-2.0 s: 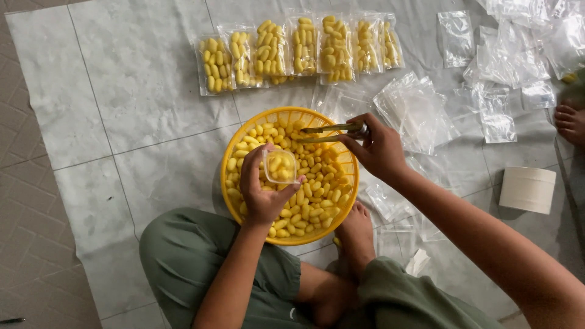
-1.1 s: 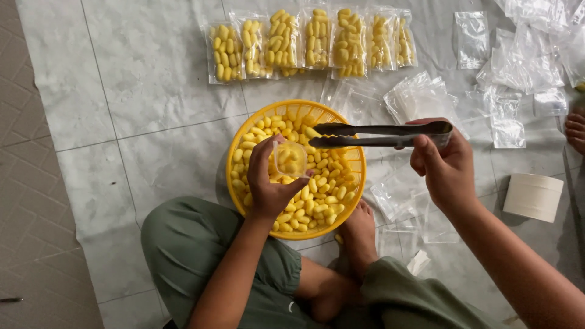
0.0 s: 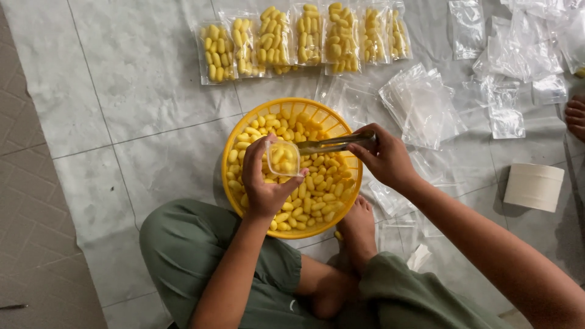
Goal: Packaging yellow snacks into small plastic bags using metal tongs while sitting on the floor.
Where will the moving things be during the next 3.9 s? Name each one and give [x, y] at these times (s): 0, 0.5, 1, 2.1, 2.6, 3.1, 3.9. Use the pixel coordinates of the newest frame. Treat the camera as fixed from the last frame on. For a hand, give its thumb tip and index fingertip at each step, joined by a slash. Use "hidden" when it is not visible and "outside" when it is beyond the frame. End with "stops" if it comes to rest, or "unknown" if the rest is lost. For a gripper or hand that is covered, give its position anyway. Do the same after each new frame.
metal tongs: [336, 143] [391, 128] [384, 134] [366, 156] [369, 177] [347, 154] [337, 141]
clear plastic bag filled with yellow snacks: [282, 159] [285, 158] [285, 158] [290, 161] [288, 162] [288, 165] [314, 179]
left hand: [309, 167]/[272, 137] [306, 169]/[272, 138] [307, 169]/[273, 138] [311, 173]/[279, 140] [306, 175]/[275, 142] [311, 176]/[281, 143] [332, 190]/[324, 157]
right hand: [346, 147]/[353, 134] [418, 143]/[431, 124] [407, 146]/[419, 123] [368, 161]/[382, 152] [387, 196]/[406, 171] [361, 164]/[363, 146] [318, 194]/[330, 167]

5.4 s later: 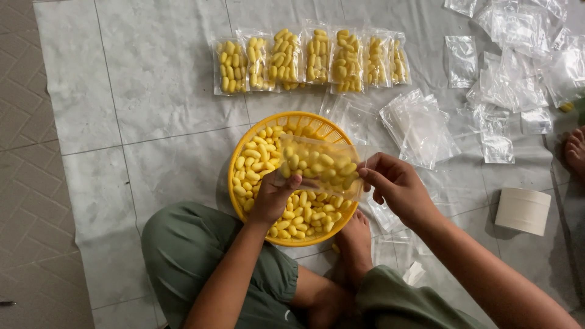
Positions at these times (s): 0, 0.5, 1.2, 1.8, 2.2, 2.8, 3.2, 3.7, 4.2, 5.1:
left hand: [302, 180]/[310, 171] [304, 184]/[310, 175] [300, 181]/[309, 180] [298, 183]/[305, 175] [302, 187]/[308, 179] [303, 188]/[306, 183] stops
right hand: [360, 172]/[359, 173] [361, 175]/[365, 179] [359, 179]/[362, 184] [366, 174]/[365, 185] [368, 175]/[368, 175] [364, 175]/[366, 176] stops

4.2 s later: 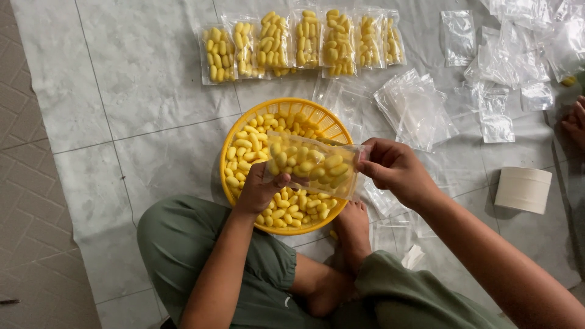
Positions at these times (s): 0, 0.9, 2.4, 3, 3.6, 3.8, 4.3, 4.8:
clear plastic bag filled with yellow snacks: [313, 164] [312, 164] [310, 161] [309, 159] [307, 158] [302, 154] [300, 162] [303, 162]
left hand: [292, 178]/[296, 171] [292, 178]/[295, 174] [288, 171]/[292, 171] [288, 171]/[291, 170] [288, 171]/[289, 172] [305, 186]/[304, 167] [319, 191]/[314, 178] [311, 174]/[310, 173]
right hand: [357, 164]/[359, 162] [358, 165]/[356, 163] [354, 167]/[353, 166] [346, 173]/[354, 178] [347, 177]/[354, 176] [336, 176]/[343, 178] [323, 192]/[327, 186] [321, 198]/[331, 192]

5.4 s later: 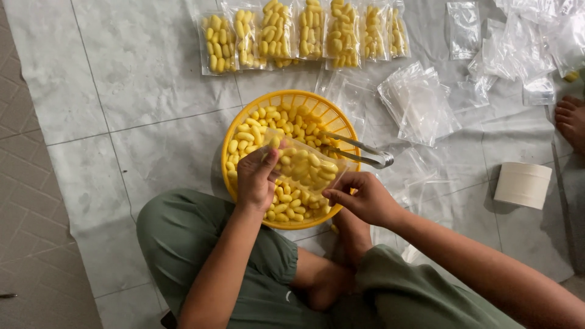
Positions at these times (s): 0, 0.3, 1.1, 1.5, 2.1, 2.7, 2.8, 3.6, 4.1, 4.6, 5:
clear plastic bag filled with yellow snacks: [305, 164] [306, 163] [325, 166] [299, 145] [325, 51] [313, 27] stops
clear plastic zip bag: hidden hidden hidden hidden hidden hidden hidden hidden hidden [397, 99] [280, 143]
left hand: [273, 152]/[277, 148] [272, 150]/[279, 143] [314, 189]/[308, 162] [306, 170]/[296, 157] [257, 146]/[245, 116] [244, 138]/[240, 113] [239, 137]/[237, 116] [238, 141]/[243, 119] [248, 141]/[251, 119] [262, 154]/[264, 128] [305, 193]/[298, 150]
right hand: [326, 197]/[333, 203] [329, 193]/[334, 198] [350, 143]/[351, 142] [324, 185]/[327, 178] [349, 79]/[349, 78] [359, 70]/[361, 65] [374, 107]/[371, 99] [382, 117]/[383, 107] [404, 136]/[411, 124] [431, 114]/[427, 122] [326, 156]/[325, 158]

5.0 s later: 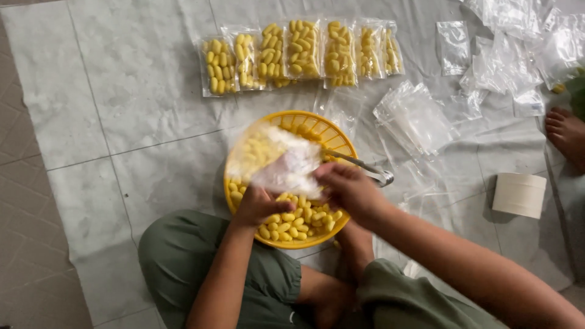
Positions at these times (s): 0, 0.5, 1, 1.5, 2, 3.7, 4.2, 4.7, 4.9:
clear plastic zip bag: [276, 162] [265, 176] [277, 184] [298, 159] [289, 182] [318, 172] [328, 166] [332, 162] [324, 167]
left hand: [302, 211]/[294, 168] [306, 218]/[301, 157] [227, 216]/[242, 154] [279, 219]/[281, 135] [320, 224]/[320, 172] [283, 176]/[265, 173] unknown
right hand: [321, 173]/[321, 175] [329, 182]/[312, 181] [343, 205]/[312, 166] [373, 181]/[328, 159] [317, 246]/[304, 183] [343, 228]/[330, 164] [346, 210]/[337, 154] [349, 208]/[341, 152] [348, 217]/[335, 154]

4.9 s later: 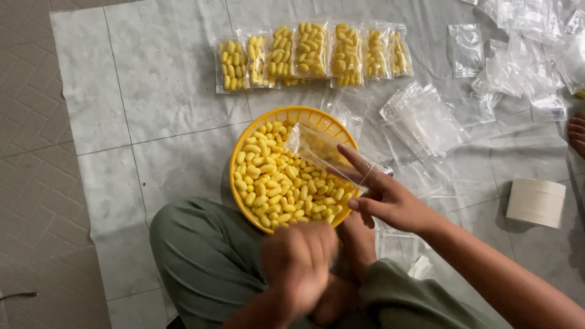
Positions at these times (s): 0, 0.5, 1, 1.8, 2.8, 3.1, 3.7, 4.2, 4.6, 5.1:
metal tongs: [370, 164] [370, 164] [352, 164] [357, 164] [334, 179] [330, 179] [326, 178] [334, 176] [340, 169] [336, 176]
clear plastic zip bag: [331, 155] [290, 161] [262, 151] [257, 148] [289, 151] [314, 170] [314, 166] [314, 166] [315, 163] [305, 164]
left hand: [303, 272]/[301, 280] [301, 184]/[319, 147] [242, 169]/[278, 133] [238, 163]/[270, 128] [273, 156]/[287, 136] [307, 177]/[319, 168] [266, 156]/[289, 149] [274, 159]/[288, 147] [276, 159]/[289, 149] [263, 158]/[278, 147]
right hand: [351, 204]/[342, 145] [345, 203]/[329, 167] [362, 182]/[365, 157] [370, 179]/[379, 166] [354, 194]/[360, 177] [351, 194]/[363, 180] [350, 194]/[364, 184] [356, 196]/[362, 171] [364, 193]/[367, 169] [357, 198]/[368, 187]

